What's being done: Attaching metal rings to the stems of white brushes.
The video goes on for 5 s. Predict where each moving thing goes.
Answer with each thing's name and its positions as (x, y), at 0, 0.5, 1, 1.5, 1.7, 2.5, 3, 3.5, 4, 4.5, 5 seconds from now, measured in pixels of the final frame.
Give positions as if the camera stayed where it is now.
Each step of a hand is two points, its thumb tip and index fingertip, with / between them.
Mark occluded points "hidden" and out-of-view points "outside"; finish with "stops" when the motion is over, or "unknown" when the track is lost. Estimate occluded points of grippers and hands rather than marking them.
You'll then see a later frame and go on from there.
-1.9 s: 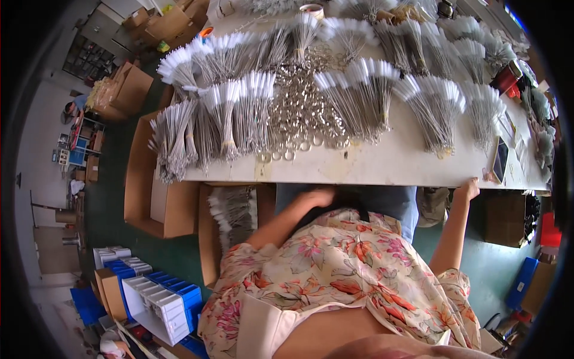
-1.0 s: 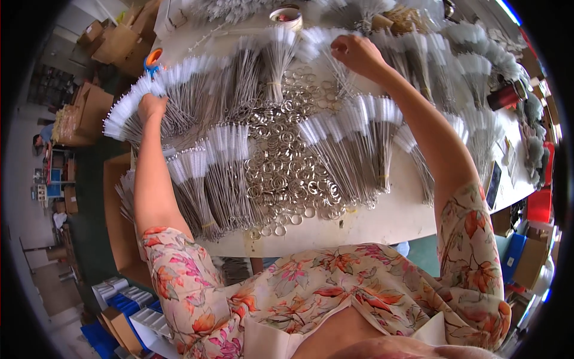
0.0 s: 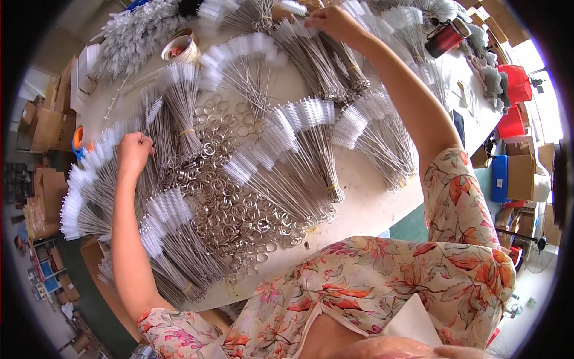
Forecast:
first bunch of white wire brushes: hidden (110, 102) (189, 121) (201, 180) (235, 182) (249, 187) (204, 248) (225, 173) (327, 220) (390, 183) (403, 172)
left hand: (149, 138)/(150, 144) (119, 108)/(122, 107) (192, 143)/(214, 134) (234, 214)/(247, 197) (263, 211)/(279, 202) (266, 210)/(274, 193) (211, 255)/(227, 248) (275, 205)/(275, 183) (334, 225)/(339, 221) (327, 251)/(323, 239) (263, 228)/(268, 223)
right hand: (305, 21)/(305, 22) (309, 35)/(315, 30) (301, 5)/(297, 6) (281, 144)/(248, 159) (281, 163)/(246, 173) (366, 60)/(347, 69) (369, 17)/(372, 14) (392, 37)/(372, 38) (335, 177)/(316, 186) (350, 222)/(350, 219) (351, 221)/(352, 217)

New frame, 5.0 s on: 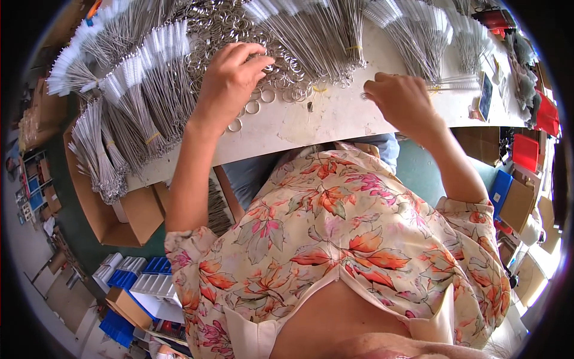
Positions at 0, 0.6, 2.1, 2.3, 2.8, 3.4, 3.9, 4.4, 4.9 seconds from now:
first bunch of white wire brushes: (426, 88) (315, 85) (298, 93) (298, 101) (317, 109) stops
metal ring: hidden (277, 64) (263, 84) (262, 91) (268, 135) stops
second bunch of white wire brushes: hidden hidden hidden hidden hidden hidden hidden (98, 138) (88, 92)
left hand: (263, 74)/(272, 65) (279, 55)/(274, 42) (261, 93)/(259, 66) (257, 91)/(257, 64) (165, 73)/(157, 80) (118, 129)/(114, 136) (115, 138)/(117, 144) (102, 135)/(106, 137) (90, 94)/(100, 84)
right hand: (366, 102)/(367, 99) (296, 73)/(291, 76) (280, 87)/(278, 88) (285, 99)/(279, 97) (295, 52)/(293, 46) outside (423, 28)/(423, 26) (490, 24)/(486, 22) (486, 24)/(485, 28)

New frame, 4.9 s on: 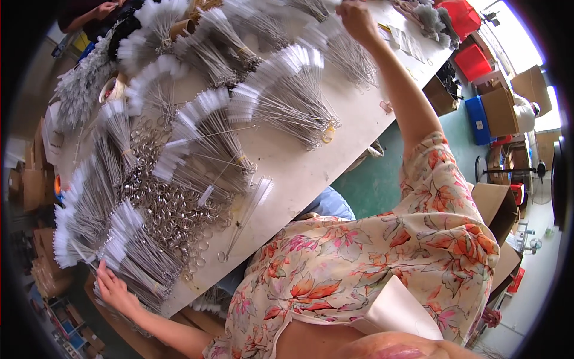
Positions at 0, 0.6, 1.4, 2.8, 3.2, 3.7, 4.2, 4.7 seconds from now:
first bunch of white wire brushes: (249, 214) (249, 214) hidden hidden hidden (179, 259) (176, 273) (170, 296)
metal ring: (222, 257) hidden hidden (170, 272) (159, 276) (147, 280) (148, 299) (139, 321)
second bunch of white wire brushes: (97, 271) (173, 246) (221, 246) (200, 258) (188, 268) (176, 276) (174, 292) (172, 314)
left hand: (99, 272)/(101, 263) (173, 204)/(164, 197) (216, 255)/(202, 247) (178, 269)/(164, 259) (161, 274)/(144, 261) (144, 276)/(141, 259) (143, 297)/(144, 284) (132, 320)/(132, 309)
right hand: (333, 9)/(337, 13) (201, 170)/(182, 161) (212, 247)/(216, 250) (190, 264)/(194, 263) (170, 268)/(168, 260) (165, 271)/(162, 265) (158, 289)/(159, 283) (158, 305)/(151, 300)

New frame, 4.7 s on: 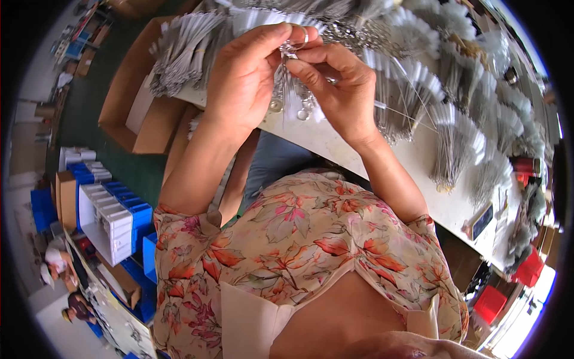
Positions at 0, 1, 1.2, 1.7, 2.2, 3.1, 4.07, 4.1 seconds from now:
left hand: (269, 29)/(296, 29) (242, 149)/(248, 140) (237, 83)/(252, 76) outside outside outside outside/(296, 11) (298, 0)/(304, 13)
right hand: (295, 69)/(298, 58) (328, 111)/(328, 108) (351, 85)/(350, 82) (423, 44)/(423, 45) (421, 18)/(423, 23) (458, 72)/(462, 74) (501, 98)/(502, 102) (508, 99)/(508, 103)

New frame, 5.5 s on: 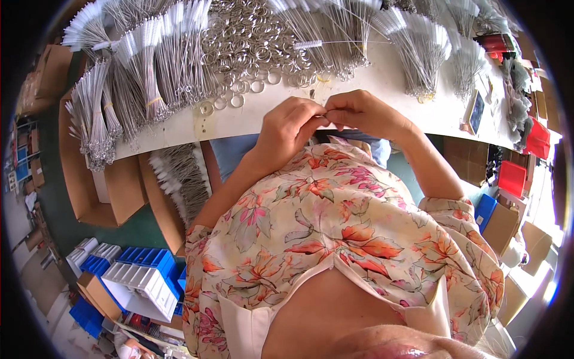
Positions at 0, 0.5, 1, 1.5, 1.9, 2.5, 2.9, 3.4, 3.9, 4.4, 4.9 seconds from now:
third bunch of white wire brushes: (345, 121) (364, 101) (347, 73) (351, 69) (310, 60) (331, 95) stops
metal ring: hidden hidden (286, 57) (282, 61) (277, 42) (278, 111) stops
fourth bunch of white wire brushes: hidden hidden hidden hidden hidden hidden hidden hidden (93, 107) (112, 63) outside
left hand: (324, 120)/(322, 104) (261, 86)/(255, 82) (275, 54)/(280, 45) (269, 73)/(281, 45) (264, 58)/(267, 26) (189, 43)/(178, 49) (185, 45)/(177, 52) (117, 99)/(111, 107) (100, 104)/(101, 109) (109, 66)/(115, 63) (218, 8)/(230, 14)
right hand: (336, 117)/(330, 117) (343, 93)/(340, 91) (302, 87)/(296, 77) (298, 96)/(290, 87) (294, 45)/(281, 54) (295, 112)/(288, 107) (337, 41)/(336, 38) (440, 17)/(431, 14) (410, 37)/(410, 35) (447, 58)/(450, 60) (465, 64)/(466, 66)

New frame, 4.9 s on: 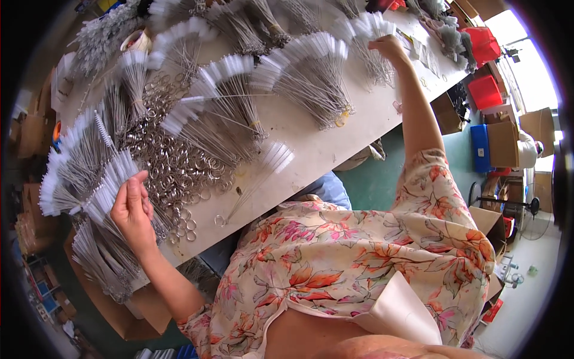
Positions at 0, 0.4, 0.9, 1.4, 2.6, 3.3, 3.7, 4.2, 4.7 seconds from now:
third bunch of white wire brushes: (260, 181) (260, 181) hidden hidden hidden hidden (197, 221) (183, 213) (165, 259)
metal ring: (220, 221) (220, 221) hidden hidden (190, 219) (173, 209) (162, 212) (158, 223) (134, 262)
fourth bunch of white wire brushes: (118, 163) (191, 122) (232, 193) (223, 210) (236, 218) (200, 209) (211, 215) (188, 214) (168, 264)
left hand: (131, 181)/(142, 174) (220, 132)/(218, 113) (226, 173)/(219, 163) (221, 235)/(194, 194) (187, 219)/(187, 207) (179, 212)/(163, 194) (164, 214)/(157, 192) (156, 219)/(156, 208) (124, 259)/(133, 246)
right hand: (368, 44)/(372, 43) (243, 84)/(229, 83) (213, 119)/(201, 128) (207, 215)/(206, 214) (217, 216)/(216, 217) (182, 202)/(183, 204) (183, 208)/(181, 200) (175, 212)/(173, 208) (164, 254)/(158, 246)

